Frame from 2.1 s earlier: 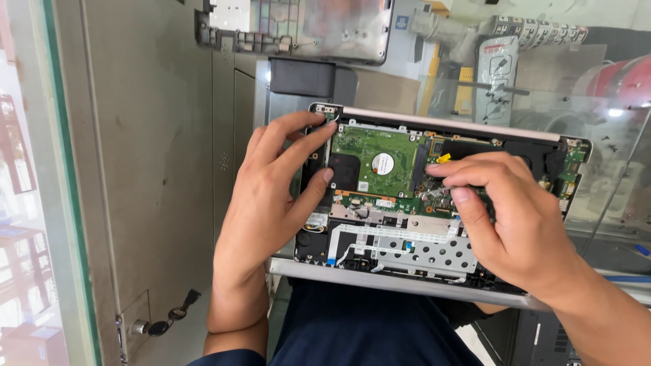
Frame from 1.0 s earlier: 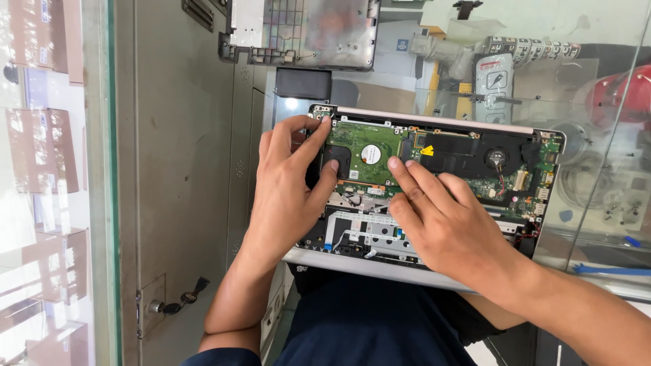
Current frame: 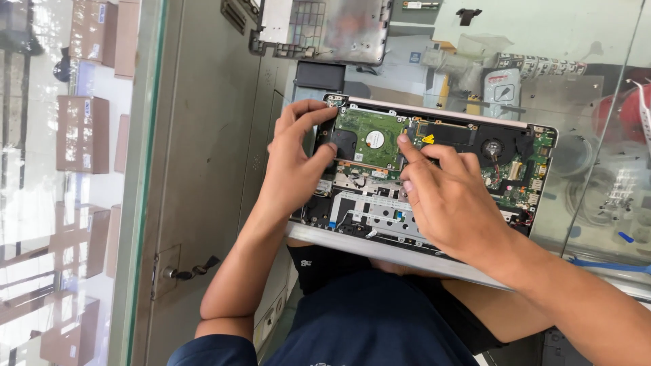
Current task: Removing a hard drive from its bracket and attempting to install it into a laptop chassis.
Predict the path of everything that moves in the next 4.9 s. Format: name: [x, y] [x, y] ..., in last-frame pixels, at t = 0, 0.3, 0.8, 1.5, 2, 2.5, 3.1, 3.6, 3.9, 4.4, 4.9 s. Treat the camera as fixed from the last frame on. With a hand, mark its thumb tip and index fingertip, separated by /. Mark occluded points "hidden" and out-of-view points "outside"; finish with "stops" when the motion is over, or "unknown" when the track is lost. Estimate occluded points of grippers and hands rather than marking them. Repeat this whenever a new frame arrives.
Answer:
2.5-inch hard drive with green circuit board: [368, 138] [365, 139] [329, 61] [430, 93] [431, 89] [447, 85] [422, 30] [451, 82] [475, 114] [478, 122] [481, 117]
thin metal drive bracket rail: [372, 110] [371, 110] [400, 105] [445, 97] [470, 93] [494, 90] [467, 22] [491, 93] [513, 135] [518, 143] [522, 137]
thin metal drive bracket rail: hidden hidden [583, 50] [577, 71] stops
black-handled screwdriver: hidden hidden outside outside outside outside outside outside [627, 282] [605, 271] [625, 278]
left hand: [331, 150]/[337, 114] [349, 154]/[337, 109] [317, 43]/[324, 0] [445, 77]/[456, 41] [450, 77]/[442, 35] [462, 100]/[459, 43] [447, 75]/[424, 3] [448, 143]/[469, 30] [462, 173]/[502, 69] [468, 181]/[516, 69] [476, 169]/[503, 74]
right hand: [410, 183]/[400, 136] [406, 181]/[397, 143] [594, 73]/[598, 65] [587, 63]/[599, 47] [480, 149]/[485, 142] [500, 137]/[505, 127] outside outside outside [638, 299]/outside outside

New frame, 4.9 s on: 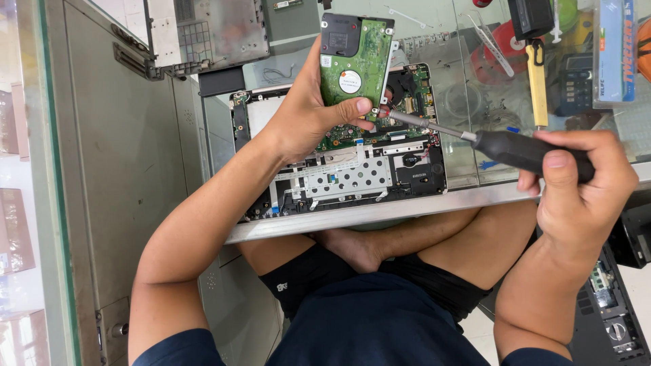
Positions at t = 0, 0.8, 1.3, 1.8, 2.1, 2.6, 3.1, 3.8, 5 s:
2.5-inch hard drive with green circuit board: [354, 67] [359, 72] [353, 64] [357, 70] [358, 67] [348, 61] [336, 47] [324, 37] [285, 42]
thin metal drive bracket rail: [389, 71] [394, 77] [389, 66] [391, 72] [392, 70] [382, 58] [370, 44] [358, 29] [312, 38]
black-handled screwdriver: [509, 147] [520, 137] [511, 129] [515, 119] [518, 113] [511, 120] [649, 114] [595, 109] [595, 109]
left hand: [369, 108]/[355, 31] [373, 110]/[358, 29] [370, 102]/[355, 27] [373, 105]/[350, 16] [374, 106]/[350, 14] [368, 96]/[340, 11] [359, 83]/[331, 14] [348, 68]/[315, 4] [291, 24]/[280, 16]
right hand: [549, 150]/[545, 143] [551, 161]/[577, 125] [569, 123]/[554, 125] [557, 135]/[570, 104] [560, 135]/[574, 104] [548, 130]/[563, 113] [642, 145]/outside [378, 78]/[371, 64] [421, 33]/[424, 28]

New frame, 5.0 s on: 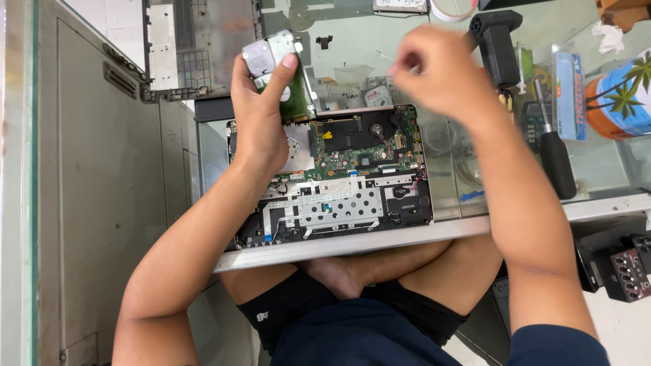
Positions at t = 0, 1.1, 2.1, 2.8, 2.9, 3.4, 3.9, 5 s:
2.5-inch hard drive with green circuit board: [280, 77] [325, 140] [335, 150] [333, 148] [335, 150] [332, 154] [330, 157] [328, 158]
thin metal drive bracket rail: [306, 75] [352, 142] [364, 154] [361, 154] [363, 157] [359, 156] [357, 160] [353, 164]
black-handled screwdriver: [553, 153] [556, 139] [501, 145] [492, 121] [494, 125] [475, 132] [478, 126] [583, 141]
left hand: [288, 62]/[276, 53] [341, 123]/[345, 96] [357, 140]/[369, 118] [357, 136]/[367, 119] [358, 137]/[368, 118] [359, 143]/[361, 111] [357, 137]/[362, 122] [352, 136]/[356, 109]
right hand: [404, 74]/[407, 69] [588, 159]/[597, 137] [555, 139]/[539, 136] [525, 132]/[540, 117] [531, 148]/[550, 121] [528, 129]/[509, 109] [512, 137]/[525, 114] [581, 166]/[605, 159]

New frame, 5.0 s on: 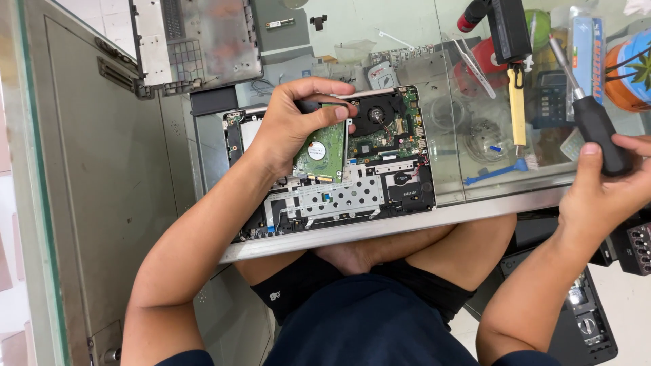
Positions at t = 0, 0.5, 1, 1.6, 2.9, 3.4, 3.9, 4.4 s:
2.5-inch hard drive with green circuit board: [320, 142] [325, 141] [319, 137] [316, 134] [326, 147] [334, 158] [328, 162] [321, 169]
thin metal drive bracket rail: [346, 147] [349, 146] [347, 136] [344, 134] [358, 115] [360, 117] [355, 124] [360, 129]
left hand: [344, 119]/[349, 89] [346, 116]/[354, 82] [342, 110]/[341, 72] [341, 115]/[330, 55] [356, 129]/[356, 100] [353, 125]/[352, 124] [347, 132]/[348, 126] [354, 137]/[354, 139]
right hand: [588, 146]/[615, 138] [439, 128]/[447, 115] [354, 109]/[354, 103] [349, 101]/[346, 96] [369, 91]/[368, 85] [370, 92]/[374, 79] [368, 99]/[364, 86] [375, 99]/[376, 84]

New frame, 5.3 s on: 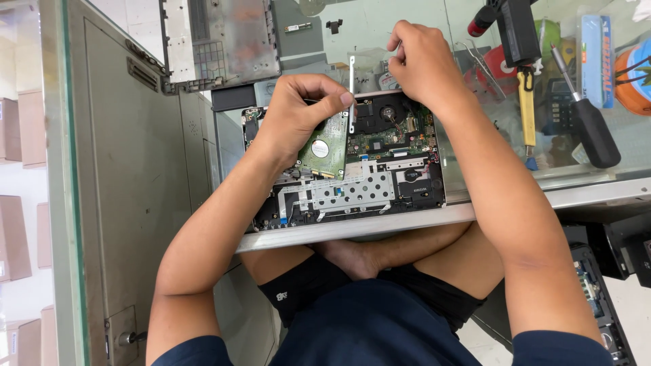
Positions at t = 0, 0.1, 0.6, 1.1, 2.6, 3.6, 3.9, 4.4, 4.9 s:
2.5-inch hard drive with green circuit board: [323, 140] [324, 139] [325, 133] [321, 89] [338, 73] [340, 67] [341, 69] [342, 72] [338, 75]
thin metal drive bracket rail: [352, 94] [355, 95] [360, 72] [366, 62] [338, 113] [350, 100] [347, 100] [356, 100] [355, 101]
left hand: [349, 101]/[349, 107] [350, 102]/[351, 106] [335, 86]/[340, 82] [288, 65]/[296, 56] [327, 125]/[305, 51] [316, 120]/[304, 43] [311, 112]/[307, 45] [322, 118]/[308, 46] [324, 112]/[307, 52]
right hand: [400, 60]/[396, 51] [392, 58]/[391, 50] [365, 73]/[363, 67] [371, 75]/[368, 66] [345, 111]/[356, 106] [371, 86]/[382, 84] [371, 86]/[376, 93] [374, 84]/[375, 94] [365, 89]/[374, 96]

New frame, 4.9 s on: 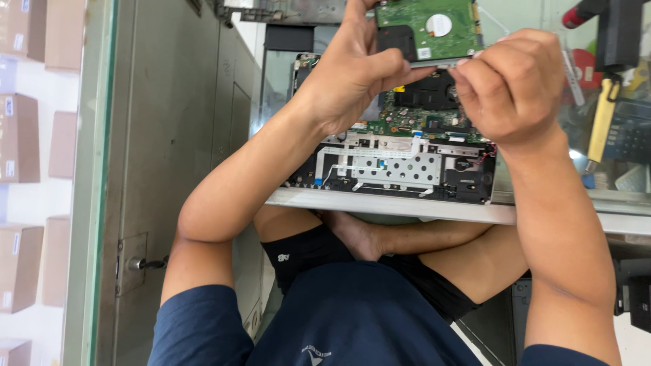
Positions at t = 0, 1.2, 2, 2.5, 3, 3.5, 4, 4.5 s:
2.5-inch hard drive with green circuit board: [427, 28] [403, 63] [393, 81] [390, 83] [390, 85] [403, 92] [413, 98] [415, 89]
thin metal drive bracket rail: [437, 64] [422, 93] [418, 110] [416, 112] [413, 113] [415, 114] [424, 115] [427, 107]
left hand: [399, 68]/outside [390, 117]/[371, 42] [391, 137]/[361, 67] [389, 139]/[358, 70] [385, 141]/[362, 72] [390, 144]/[380, 84] [403, 145]/[405, 70] [421, 124]/[406, 51]
right hand: [455, 52]/[464, 62] [439, 82]/[451, 81] [429, 99]/[445, 94] [427, 100]/[443, 97] [423, 103]/[440, 99] [426, 106]/[438, 100] [430, 110]/[445, 103] [431, 105]/[444, 97]

